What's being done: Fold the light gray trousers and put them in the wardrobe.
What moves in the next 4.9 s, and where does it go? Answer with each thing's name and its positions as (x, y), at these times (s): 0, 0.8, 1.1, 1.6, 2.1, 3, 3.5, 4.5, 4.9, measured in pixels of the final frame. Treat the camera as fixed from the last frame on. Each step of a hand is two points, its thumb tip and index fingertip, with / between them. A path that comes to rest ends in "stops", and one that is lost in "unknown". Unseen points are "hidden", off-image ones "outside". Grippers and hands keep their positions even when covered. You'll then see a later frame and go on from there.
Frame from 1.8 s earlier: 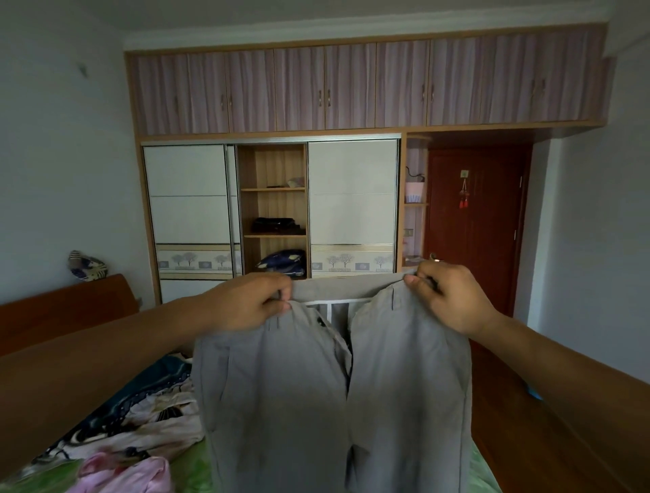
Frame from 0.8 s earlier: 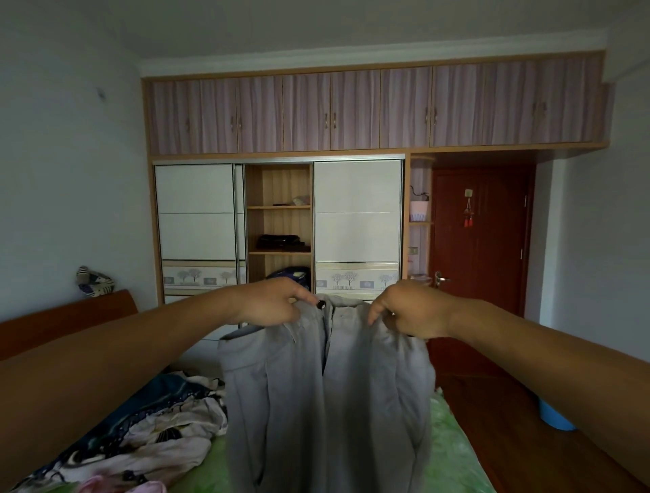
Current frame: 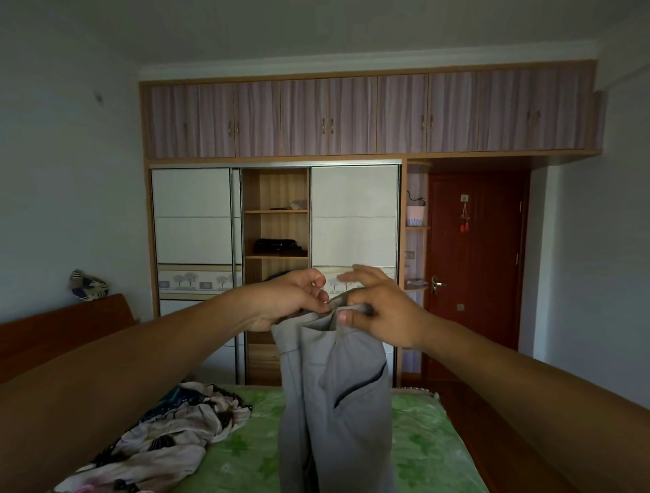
light gray trousers: (335, 401) (360, 388) (358, 370) (359, 363) (359, 374) (324, 367) (355, 386) (284, 397) (294, 393)
left hand: (326, 311)/(325, 292) (316, 321)/(315, 319) (310, 298)/(309, 298) (316, 302)/(315, 301) (312, 301)/(300, 306) (267, 244)/(285, 204) (337, 270)/(341, 258) (268, 256)/(274, 249) (286, 254)/(285, 247)
right hand: (335, 316)/(339, 312) (348, 285)/(371, 302) (360, 281)/(385, 295) (369, 280)/(387, 290) (368, 293)/(389, 301) (358, 257)/(365, 236) (381, 340)/(368, 311) (370, 399)/(364, 372) (355, 317)/(358, 298)

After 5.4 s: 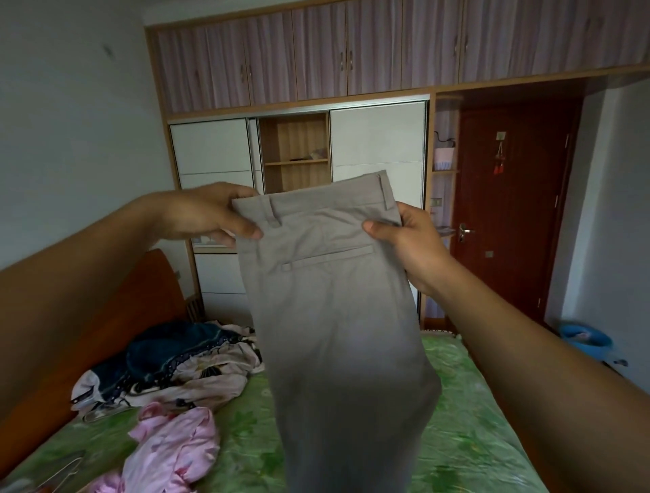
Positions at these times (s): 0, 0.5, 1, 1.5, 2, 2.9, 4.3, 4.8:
light gray trousers: (340, 341) (420, 292) (401, 400) outside outside outside outside outside
left hand: (259, 240)/(272, 217) (308, 148)/(269, 106) (338, 283)/(332, 252) (324, 471)/(331, 462) (342, 491)/(335, 475) outside outside outside
right hand: (366, 227)/(361, 214) (500, 173)/(502, 133) (446, 305)/(434, 279) (411, 483)/(415, 479) outside/(395, 490) outside outside outside

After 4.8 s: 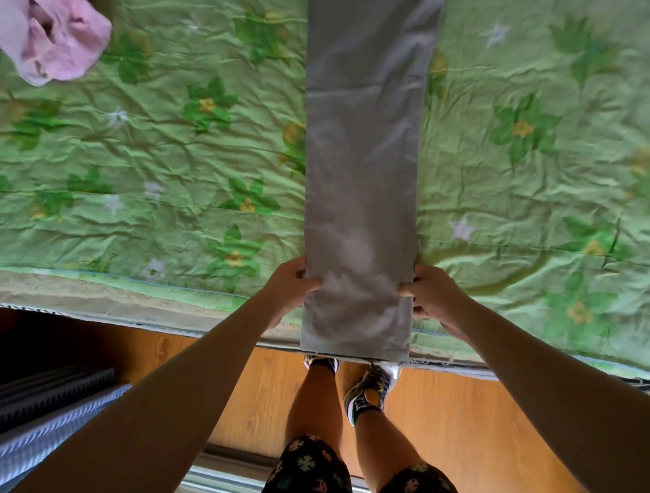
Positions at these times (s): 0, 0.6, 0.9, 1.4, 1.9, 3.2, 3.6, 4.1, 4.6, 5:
light gray trousers: (363, 152) (362, 111) (364, 95) (366, 74) (372, 44) (366, 106) (365, 121) (364, 102) (371, 68) (370, 97)
left hand: (323, 282)/(328, 266) (321, 175)/(321, 178) (324, 103)/(324, 111) (353, 73)/(351, 37) (358, 9)/outside (312, 213)/(325, 200) (297, 261)/(323, 237) (305, 177)/(319, 176) (334, 174)/(333, 168) (336, 224)/(338, 216)
right hand: (396, 291)/(394, 278) (401, 195)/(400, 193) (403, 115)/(406, 128) (380, 52)/(391, 23) outside (396, 219)/(387, 195) (417, 280)/(386, 255) (407, 180)/(397, 181) (392, 170)/(392, 165) (398, 219)/(396, 212)

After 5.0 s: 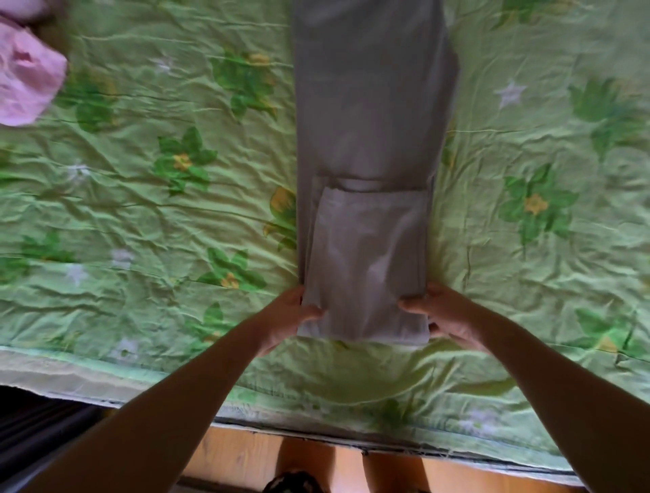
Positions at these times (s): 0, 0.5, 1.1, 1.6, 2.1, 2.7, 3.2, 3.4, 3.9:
light gray trousers: (368, 163) (370, 147) (364, 126) (367, 112) (368, 129) (369, 171) (367, 169) (371, 163) (369, 152)
left hand: (328, 311)/(331, 297) (330, 218)/(323, 183) (316, 117)/(298, 109) (309, 217)/(313, 211) (310, 257)/(316, 252) (302, 285)/(295, 247) (301, 153)/(309, 127) (309, 131)/(315, 101) (311, 225)/(308, 206)
right hand: (397, 304)/(394, 291) (401, 210)/(400, 200) (403, 114)/(397, 124) (414, 191)/(405, 200) (404, 252)/(402, 244) (396, 293)/(395, 284) (393, 135)/(395, 140) (385, 111)/(385, 123) (396, 211)/(393, 218)

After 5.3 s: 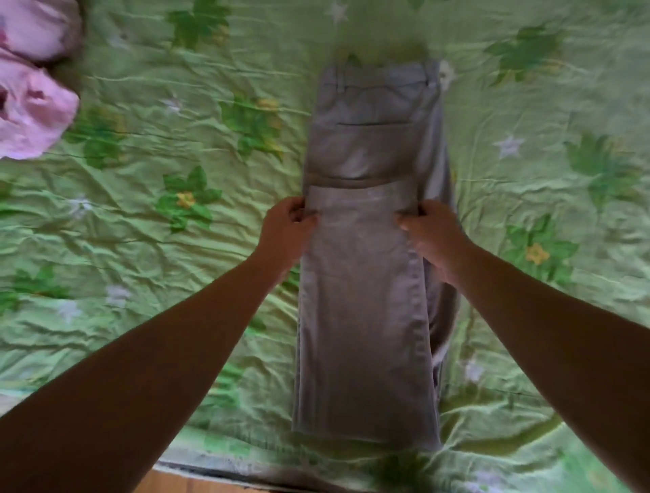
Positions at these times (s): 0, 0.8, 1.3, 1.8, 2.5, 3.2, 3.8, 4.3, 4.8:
light gray trousers: (373, 254) (374, 234) (375, 241) (377, 245) (376, 236) (377, 219) (377, 228) stops
left hand: (315, 216)/(312, 209) (332, 206)/(300, 160) (336, 210)/(307, 159) (334, 179)/(305, 147) (345, 129)/(338, 91) (323, 151)/(327, 127) (353, 252)/(347, 213) (345, 319)/(338, 280) (290, 330)/(321, 310)
right hand: (394, 219)/(394, 221) (471, 258)/(464, 245) (458, 239)/(456, 235) (445, 196)/(458, 183) (388, 121)/(397, 93) (403, 150)/(404, 133) (377, 253)/(387, 214) (389, 323)/(403, 281) (438, 341)/(422, 302)

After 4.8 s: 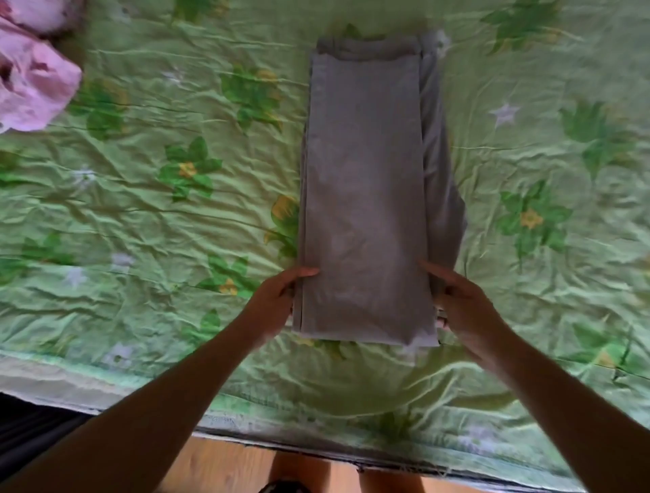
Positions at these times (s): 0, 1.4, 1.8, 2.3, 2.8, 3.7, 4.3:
light gray trousers: (376, 193) (381, 96) (379, 153) (384, 222) (383, 217) (380, 196) (384, 206)
left hand: (289, 294)/(319, 274) (324, 125)/(316, 107) (323, 191)/(325, 174) (327, 216)/(319, 202) (322, 180)/(325, 186) (356, 220)/(346, 177) (365, 143)/(351, 120)
right hand: (433, 303)/(417, 265) (428, 135)/(417, 128) (423, 197)/(413, 199) (429, 230)/(422, 227) (429, 179)/(421, 185) (394, 220)/(405, 175) (395, 147)/(407, 122)

